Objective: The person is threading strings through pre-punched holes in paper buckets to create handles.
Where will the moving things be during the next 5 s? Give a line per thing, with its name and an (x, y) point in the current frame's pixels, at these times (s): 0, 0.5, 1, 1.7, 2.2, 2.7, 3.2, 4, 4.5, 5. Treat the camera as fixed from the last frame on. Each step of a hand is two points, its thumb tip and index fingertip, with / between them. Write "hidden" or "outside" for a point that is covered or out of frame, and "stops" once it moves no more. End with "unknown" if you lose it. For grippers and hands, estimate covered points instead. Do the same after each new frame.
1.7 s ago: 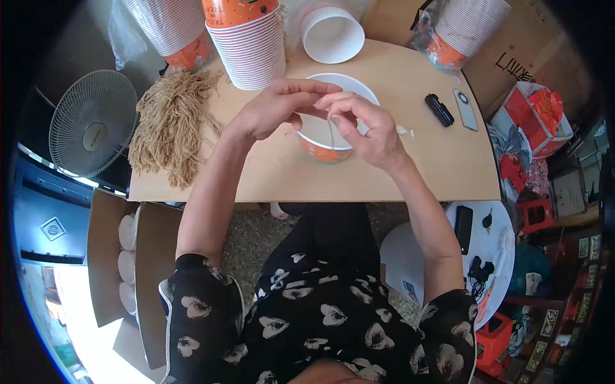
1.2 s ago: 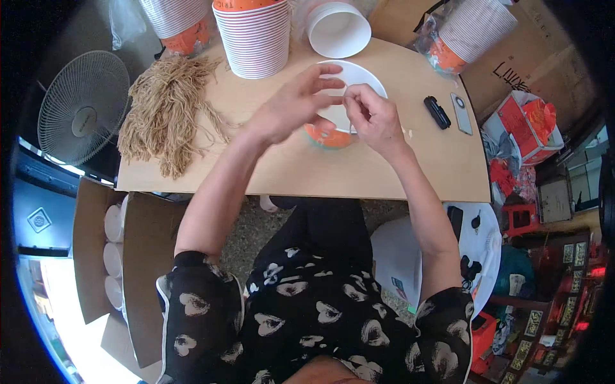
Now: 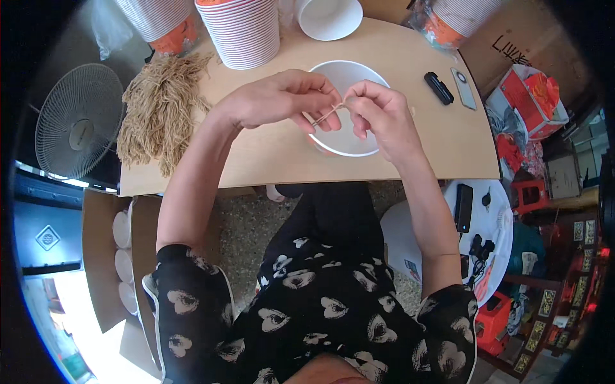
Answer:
piece of tan twine: (334, 109) (332, 103) (337, 104) (342, 109) (334, 107) (326, 106) (322, 108) (319, 108) (318, 103) (320, 101)
left hand: (334, 108)/(337, 110) (332, 102)/(334, 103) (330, 96)/(335, 101) (331, 112)/(333, 111) (323, 115)/(329, 108) (313, 112)/(319, 104) (313, 108)/(308, 82) (311, 106)/(308, 92) (310, 105)/(310, 99) (307, 103)/(310, 99)
right hand: (352, 101)/(346, 104) (340, 97)/(338, 119) (348, 100)/(345, 102) (353, 111)/(348, 108) (343, 100)/(337, 97) (343, 96)/(336, 94) (322, 91)/(317, 90) (319, 95)/(319, 98) (330, 101)/(331, 102) (330, 74)/(327, 72)

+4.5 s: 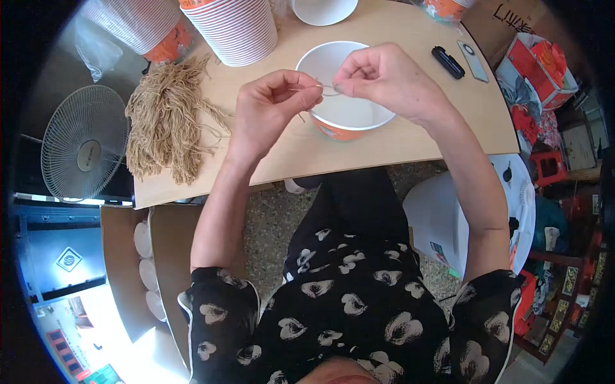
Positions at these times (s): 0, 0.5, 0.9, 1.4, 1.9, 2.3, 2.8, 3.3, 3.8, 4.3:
left hand: (316, 93)/(315, 87) (312, 91)/(315, 87) (314, 88)/(319, 82) (310, 85)/(317, 80) (313, 82)/(317, 76) (315, 82)/(318, 76) (315, 77)/(314, 67) (317, 78)/(310, 65) stops
right hand: (337, 87)/(338, 87) (332, 58)/(329, 56) (347, 52)/(345, 45) (337, 91)/(328, 97) (324, 91)/(323, 97) (330, 88)/(327, 91) (335, 88)/(337, 85) (335, 88)/(334, 83) (329, 91)/(330, 82) (336, 91)/(339, 85)

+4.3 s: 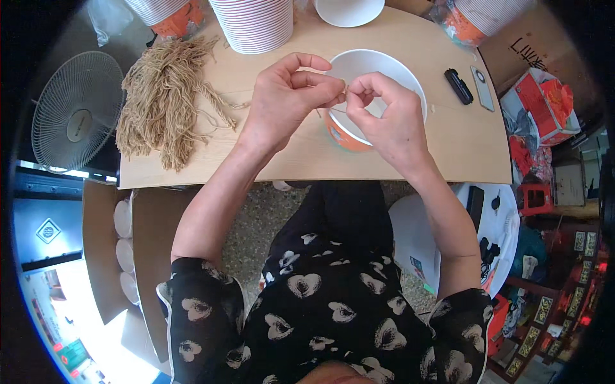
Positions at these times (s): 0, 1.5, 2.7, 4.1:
left hand: (337, 85)/(327, 68) (337, 91)/(327, 66) (331, 97)/(334, 88) (333, 96)/(331, 92)
right hand: (350, 100)/(355, 95) (360, 87)/(349, 94) (350, 92)/(343, 87) (361, 85)/(355, 81)

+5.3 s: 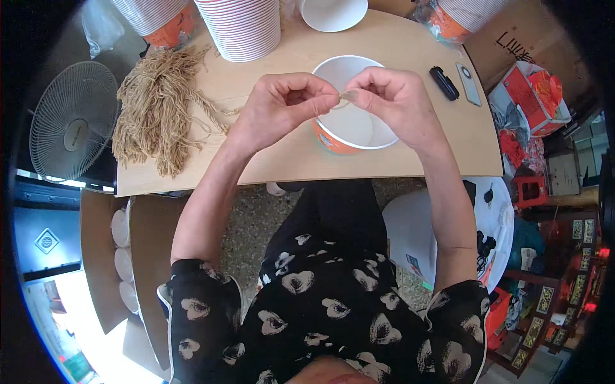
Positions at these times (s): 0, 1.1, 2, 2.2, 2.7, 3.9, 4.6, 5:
orange and white paper bucket: (355, 104) (345, 119) (314, 105) (314, 105) (314, 105) (314, 105) (314, 105) (314, 100)
piece of tan twine: (342, 99) (417, 111) (358, 114) (358, 116) (361, 154) (340, 191) (334, 195) (342, 169)
left hand: (331, 103)/(334, 100) (325, 73)/(345, 56) (345, 30)/(346, 19) (323, 66)/(326, 64) (351, 203)/(353, 175) (331, 206)/(330, 201) (326, 195)/(325, 198) (306, 145)/(310, 131)
right hand: (349, 96)/(349, 98) (482, 159)/(481, 161) (395, 164)/(385, 172) (397, 159)/(386, 166) (384, 169)/(379, 177) (343, 201)/(344, 195) (341, 201)/(342, 196) (345, 174)/(350, 173)

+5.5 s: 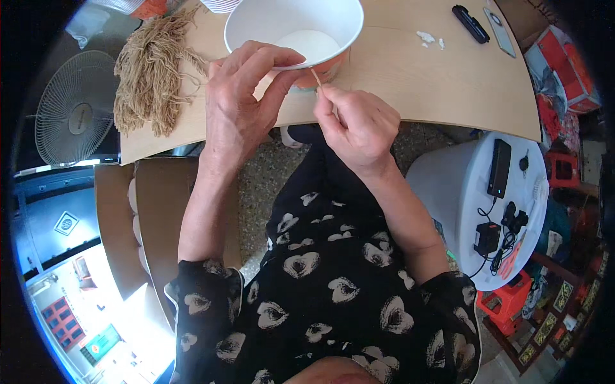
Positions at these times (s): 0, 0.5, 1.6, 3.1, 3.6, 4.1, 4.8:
orange and white paper bucket: (296, 31) (298, 30) (327, 27) stops
piece of tan twine: (319, 83) (318, 75) (331, 51) (376, 8) (379, 42) (385, 45) (408, 49)
left hand: (297, 72)/(297, 60) (295, 68)/(298, 48) (334, 39)/(322, 43) (373, 60)/(377, 45) (373, 50)/(378, 30) (375, 51)/(380, 31) (388, 65)/(396, 49)
right hand: (324, 94)/(329, 92) (321, 79)/(324, 78) (336, 60)/(336, 55) (395, 43)/(390, 31) (403, 40)/(396, 20) (401, 47)/(405, 46) (421, 44)/(418, 46)

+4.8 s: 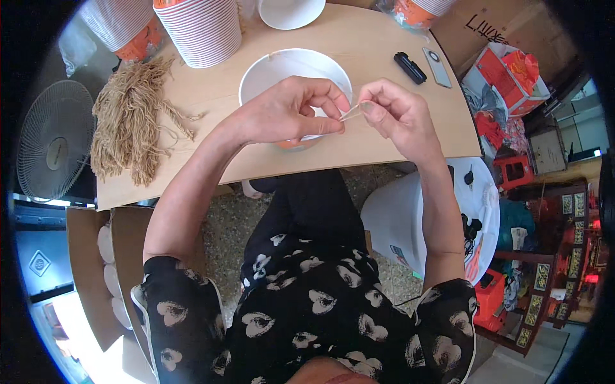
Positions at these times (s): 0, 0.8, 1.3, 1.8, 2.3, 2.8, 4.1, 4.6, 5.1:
piece of tan twine: (352, 111) (343, 116) (332, 107) (337, 103) (330, 124) (332, 121) (335, 123) (333, 122) (337, 127)
left hand: (336, 126)/(343, 111) (328, 129)/(337, 129) (332, 123)/(338, 105) (326, 120)/(328, 118) (329, 126)/(328, 125) (327, 124)/(327, 122) (326, 128)/(331, 120) stops
right hand: (362, 107)/(360, 107) (359, 117)/(353, 114) (344, 116)/(341, 120) (354, 99)/(345, 96) (332, 141)/(342, 131) (335, 132)/(340, 129) (346, 132)/(338, 127) (351, 132)/(345, 125) (342, 124)/(340, 117)

